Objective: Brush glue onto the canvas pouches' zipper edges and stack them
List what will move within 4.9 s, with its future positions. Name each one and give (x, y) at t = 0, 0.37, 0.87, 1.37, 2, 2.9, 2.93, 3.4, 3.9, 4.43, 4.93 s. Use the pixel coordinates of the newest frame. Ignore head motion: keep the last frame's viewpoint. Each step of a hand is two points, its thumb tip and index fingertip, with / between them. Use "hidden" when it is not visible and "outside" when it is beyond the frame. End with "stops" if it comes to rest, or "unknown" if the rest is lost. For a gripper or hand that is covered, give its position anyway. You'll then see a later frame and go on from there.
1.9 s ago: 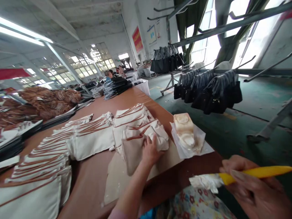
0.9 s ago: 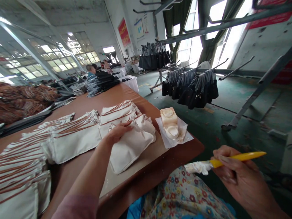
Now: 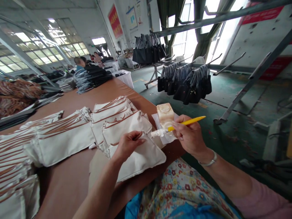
yellow-handled glue brush: (177, 127) (164, 126) (163, 136) (170, 130) (167, 148) (184, 134) (185, 134) (194, 122) (180, 124) (179, 135) (189, 126)
cream canvas pouch with brown zipper: (137, 157) (141, 168) (143, 169) (143, 170) (138, 171) (143, 167) (143, 166) (139, 165) (135, 164) (132, 163) (132, 163)
left hand: (146, 140)/(144, 135) (149, 150)/(149, 145) (153, 152)/(150, 151) (153, 157)/(153, 156) (153, 160)/(151, 160) (150, 145)/(151, 143) (149, 142)/(150, 142) unknown
right hand: (174, 124)/(177, 128) (160, 126)/(163, 130) (159, 135)/(162, 138) (165, 129)/(168, 133) (163, 150)/(167, 152) (185, 129)/(188, 132) (187, 129)/(190, 132) (195, 121)/(196, 121) (179, 126)/(177, 126) (180, 137)/(176, 137) (186, 125)/(186, 125)

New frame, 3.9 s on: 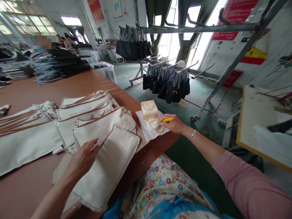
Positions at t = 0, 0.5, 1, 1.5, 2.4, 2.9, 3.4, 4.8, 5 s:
yellow-handled glue brush: (163, 121) (162, 132) (171, 123) (148, 125) (162, 124) (164, 134) (165, 140) (139, 127) (147, 132)
cream canvas pouch with brown zipper: (114, 167) (111, 166) (111, 166) (120, 171) (111, 176) (101, 196) outside outside outside
cream canvas pouch with brown zipper: (101, 128) (101, 128) (101, 128) (101, 128) (101, 128) (101, 128) (101, 128) (109, 141) (112, 139)
right hand: (162, 123)/(160, 123) (163, 134)/(159, 135) (168, 122)/(169, 123) (145, 125)/(146, 127) (153, 125)/(156, 126) unknown

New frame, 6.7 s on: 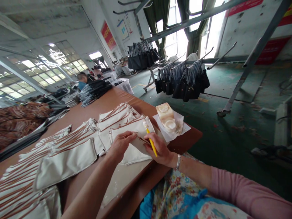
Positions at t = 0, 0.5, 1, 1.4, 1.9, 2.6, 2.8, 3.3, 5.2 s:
yellow-handled glue brush: (150, 138) (158, 130) (175, 129) (176, 128) (175, 127) (177, 134) (186, 123) (185, 129) (178, 120)
cream canvas pouch with brown zipper: (136, 151) (148, 151) (154, 160) (155, 160) (157, 162) (138, 158) (140, 159) (138, 160) (148, 163)
left hand: (137, 135)/(139, 139) (145, 139)/(144, 135) (150, 141)/(150, 142) (153, 140)/(154, 140) (154, 144)/(156, 142) (153, 151)/(155, 150) (155, 154)/(158, 152) (153, 151)/(153, 152) unknown
right hand: (148, 145)/(146, 140) (149, 140)/(152, 131) (171, 131)/(165, 126) (167, 129)/(168, 133) (168, 127)/(168, 130) (170, 137)/(175, 140) (173, 126)/(177, 131) (172, 136)/(176, 139) (175, 122)/(174, 123)

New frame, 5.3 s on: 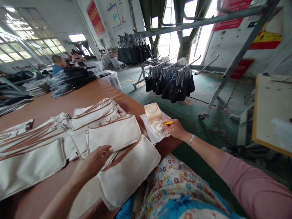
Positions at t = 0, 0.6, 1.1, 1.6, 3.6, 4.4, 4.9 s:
yellow-handled glue brush: (166, 123) (172, 127) (158, 132) (163, 126) (157, 135) (159, 127) (157, 137)
cream canvas pouch with brown zipper: (130, 170) (132, 168) (135, 172) (136, 171) (30, 176) stops
cream canvas pouch with brown zipper: (114, 136) (114, 136) (114, 136) (114, 136) (109, 137) (127, 159) (132, 173)
left hand: (114, 148)/(114, 148) (141, 144)/(138, 143) (143, 147)/(144, 147) (144, 153)/(145, 153) (118, 122)/(118, 122) (135, 135)/(135, 136) (135, 144)/(136, 145)
right hand: (162, 125)/(161, 126) (167, 126)/(167, 127) (153, 133)/(155, 134) (158, 126)/(160, 128) (159, 129)/(159, 133) (153, 128)/(154, 132) (153, 139)/(153, 142)

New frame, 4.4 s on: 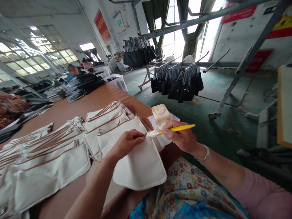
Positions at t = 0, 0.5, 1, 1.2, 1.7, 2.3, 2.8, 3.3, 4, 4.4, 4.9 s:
yellow-handled glue brush: (170, 130) (168, 140) (174, 142) (181, 141) (186, 134) (194, 133) (197, 129) (179, 121) (181, 128) (184, 124) (167, 133)
cream canvas pouch with brown zipper: (139, 163) (144, 173) (146, 171) (145, 175) (143, 180) (133, 177) (140, 173) (141, 174) (141, 176) (141, 179) (146, 182)
left hand: (145, 138)/(145, 139) (146, 147)/(147, 148) (149, 164)/(148, 164) (148, 166)/(147, 165) (141, 171)/(140, 167) (116, 159)/(115, 160) (137, 161)/(136, 162) (138, 153)/(137, 155) (143, 146)/(142, 148) (145, 152)/(146, 149) (147, 158)/(147, 158)
right hand: (164, 131)/(165, 135) (165, 143)/(165, 146) (173, 141)/(175, 144) (178, 139)/(178, 142) (189, 129)/(190, 134) (194, 129)/(195, 132) (193, 125)/(193, 128) (177, 120)/(179, 122) (178, 127)/(179, 129) (182, 121)/(184, 126) (161, 135)/(163, 138)

